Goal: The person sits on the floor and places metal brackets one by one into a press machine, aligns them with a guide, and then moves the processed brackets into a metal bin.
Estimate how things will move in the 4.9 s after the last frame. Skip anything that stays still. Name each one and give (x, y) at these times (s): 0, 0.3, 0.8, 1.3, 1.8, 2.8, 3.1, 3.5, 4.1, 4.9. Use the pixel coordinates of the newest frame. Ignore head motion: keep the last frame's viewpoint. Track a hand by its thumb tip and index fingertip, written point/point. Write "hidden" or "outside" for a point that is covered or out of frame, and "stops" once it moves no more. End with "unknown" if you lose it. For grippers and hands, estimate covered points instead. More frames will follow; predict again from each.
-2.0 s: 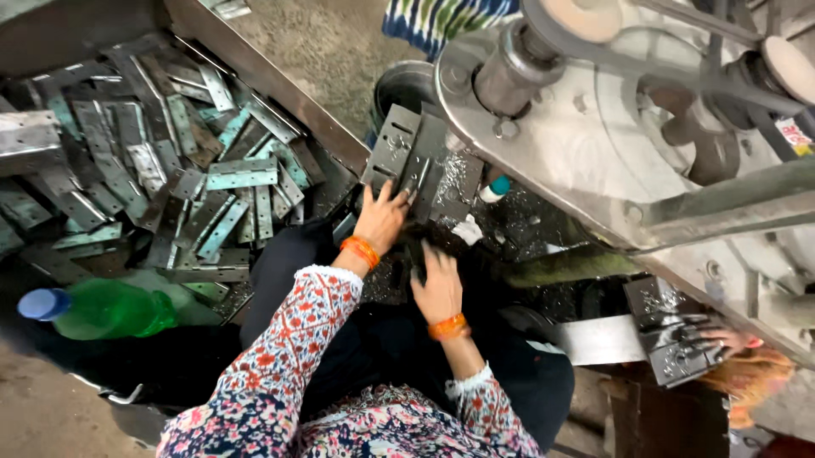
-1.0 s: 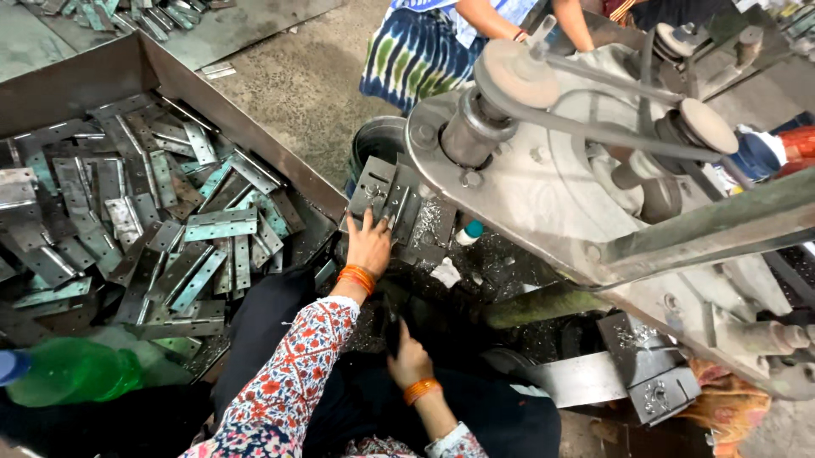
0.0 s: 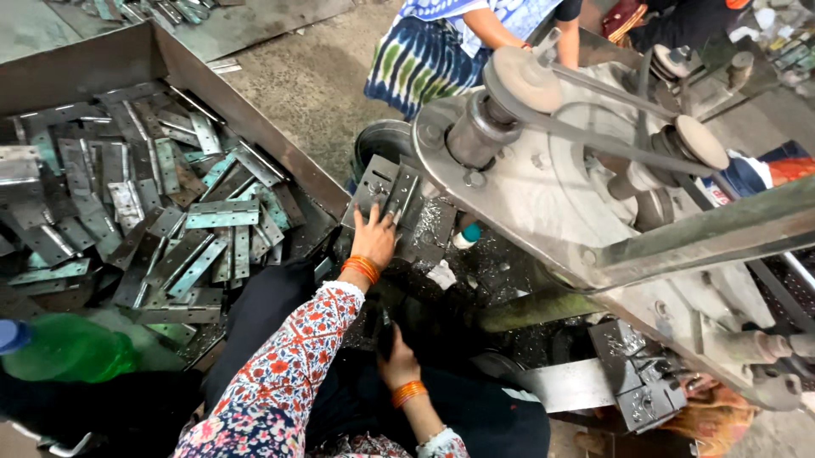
steel hinge bracket: (404, 201) (404, 198) (404, 192) (409, 194) (413, 185) (417, 194) (398, 188) hidden hidden hidden
steel hinge bracket: (234, 252) (234, 252) (234, 252) (234, 252) (234, 252) (234, 252) (234, 252) (240, 248) (245, 245) (241, 233)
teal-tinted hinge bracket: (223, 214) (223, 214) (223, 214) (223, 214) (223, 214) (223, 214) (223, 214) (223, 214) (223, 214) (240, 203)
black-handled machine lever: (386, 337) (391, 329) (389, 328) (394, 317) (391, 335) (392, 347) (400, 341) (400, 332) (401, 327) (404, 325)
left hand: (393, 234)/(394, 215) (392, 236)/(394, 215) (392, 232)/(394, 213) (395, 232)/(396, 215) (405, 228)/(405, 209) (410, 217)/(409, 200) (401, 209)/(398, 188) (259, 256)/(241, 229) (260, 275)/(251, 255) (245, 252)/(231, 229)
right hand: (376, 351)/(396, 320) (384, 346)/(401, 314) (381, 342)/(400, 311) (387, 334)/(404, 302) (380, 344)/(402, 316) (381, 356)/(402, 326) (393, 356)/(411, 324) (394, 351)/(410, 316) (394, 344)/(410, 311) (397, 340)/(412, 309)

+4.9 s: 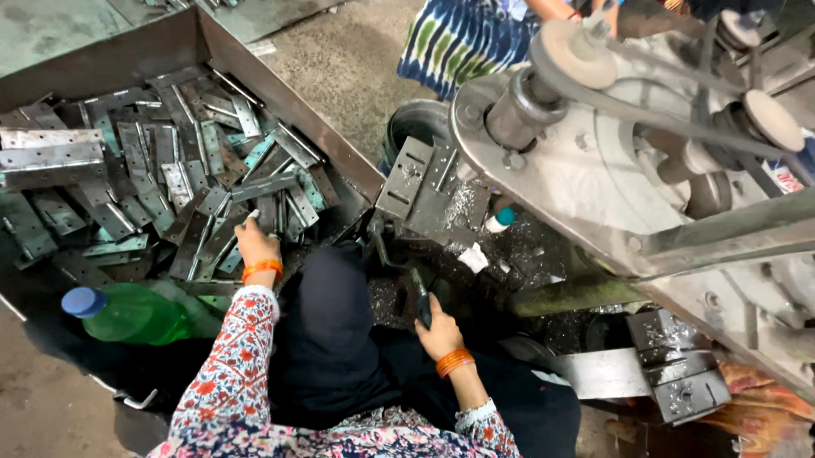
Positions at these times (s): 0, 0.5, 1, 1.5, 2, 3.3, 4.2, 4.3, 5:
steel hinge bracket: (265, 216) (280, 204) (433, 208) (432, 191) (428, 191) (430, 171) (427, 173) (426, 193) (425, 225)
black-handled machine lever: (424, 308) (423, 306) (421, 303) (419, 302) (412, 321) (408, 318) (416, 314) stops
left hand: (269, 235)/(256, 212) (280, 215)/(258, 200) (431, 258)/(432, 224) (414, 235)/(414, 221) (412, 236)/(413, 223) (423, 200)/(423, 191) (420, 203)/(419, 193) (418, 226)/(416, 208) (414, 251)/(420, 230)
right hand: (417, 322)/(433, 293) (416, 321)/(432, 290) (412, 317)/(430, 287) (410, 321)/(430, 287) (401, 336)/(421, 309) (398, 335)/(420, 309) (409, 330)/(427, 303) (410, 331)/(427, 302) (412, 323)/(431, 301)

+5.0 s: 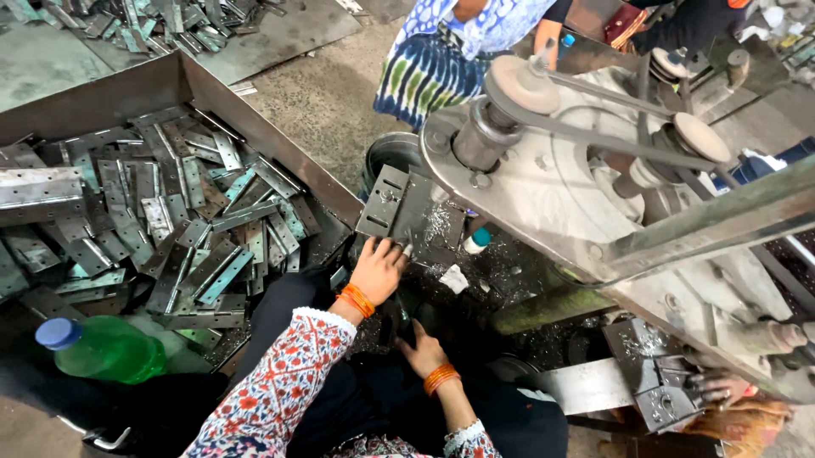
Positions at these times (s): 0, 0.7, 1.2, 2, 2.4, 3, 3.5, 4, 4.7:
steel hinge bracket: (407, 239) (443, 256) (409, 239) (409, 224) (410, 211) (412, 199) (415, 195) (420, 190) hidden
black-handled machine lever: (406, 331) (407, 329) (401, 335) (394, 342) (402, 331) (401, 326) (399, 332) (397, 342) (407, 331)
left hand: (399, 268)/(404, 248) (413, 243)/(413, 224) (393, 275)/(398, 249) (389, 254)/(392, 238) (399, 238)/(398, 229) (404, 226)/(408, 215) (403, 231)/(402, 221) (413, 221)/(413, 204) (229, 274)/(225, 260)
right hand: (399, 341)/(417, 320) (461, 278)/(473, 271) (402, 283)/(403, 261) (384, 352)/(404, 326) (397, 346)/(413, 316) (396, 341)/(411, 312) (390, 343)/(408, 317) (386, 348)/(404, 325) (400, 347)/(414, 320)

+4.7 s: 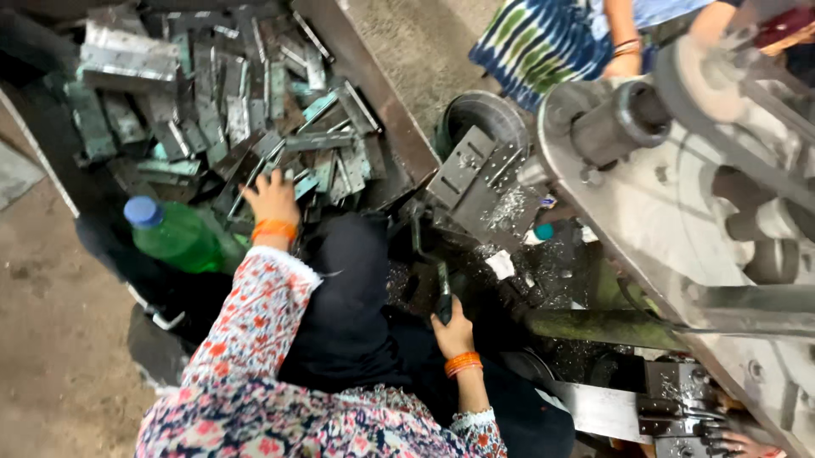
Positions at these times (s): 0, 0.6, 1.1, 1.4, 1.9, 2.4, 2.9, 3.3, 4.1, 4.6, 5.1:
steel hinge bracket with teal sheen: (290, 188) (342, 161) (496, 202) (501, 179) (507, 177) (504, 167) (501, 171) (500, 177) (505, 159) stops
black-handled machine lever: (444, 303) (443, 304) (439, 300) (441, 298) (425, 316) (436, 305) (439, 296) (426, 315) (431, 306) stops
left hand: (289, 197)/(288, 183) (335, 172)/(326, 163) (465, 250)/(482, 218) (465, 225)/(476, 208) (465, 231)/(471, 211) (474, 211)/(470, 206) (473, 205)/(477, 192) (476, 206)/(476, 197) (480, 182)/(480, 177) stops
right hand: (433, 315)/(453, 294) (432, 314)/(452, 293) (429, 309)/(451, 289) (430, 309)/(453, 286) (414, 321)/(439, 303) (424, 314)/(449, 293) (430, 310)/(454, 289) (414, 318)/(439, 301) stops

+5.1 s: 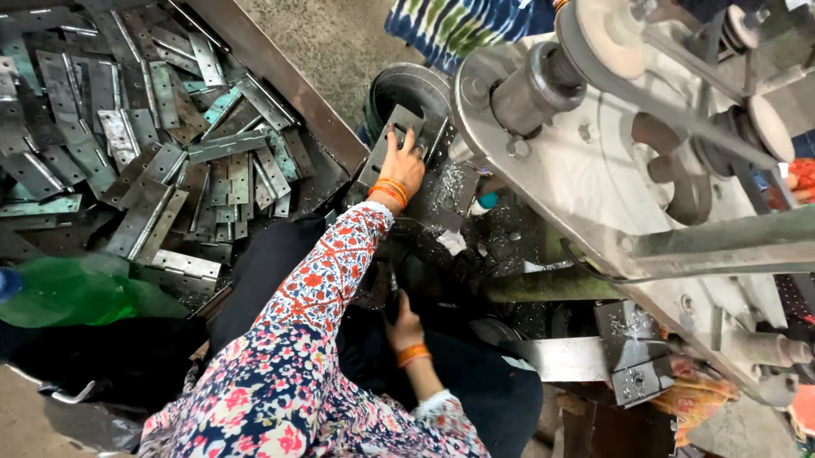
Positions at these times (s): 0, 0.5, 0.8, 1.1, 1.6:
steel hinge bracket with teal sheen: (434, 140) (433, 139) (436, 140) (438, 139) (414, 205)
left hand: (418, 172)/(416, 163) (420, 174)/(416, 165) (419, 172)/(416, 162) (422, 170)/(418, 162) (396, 241)/(391, 234)

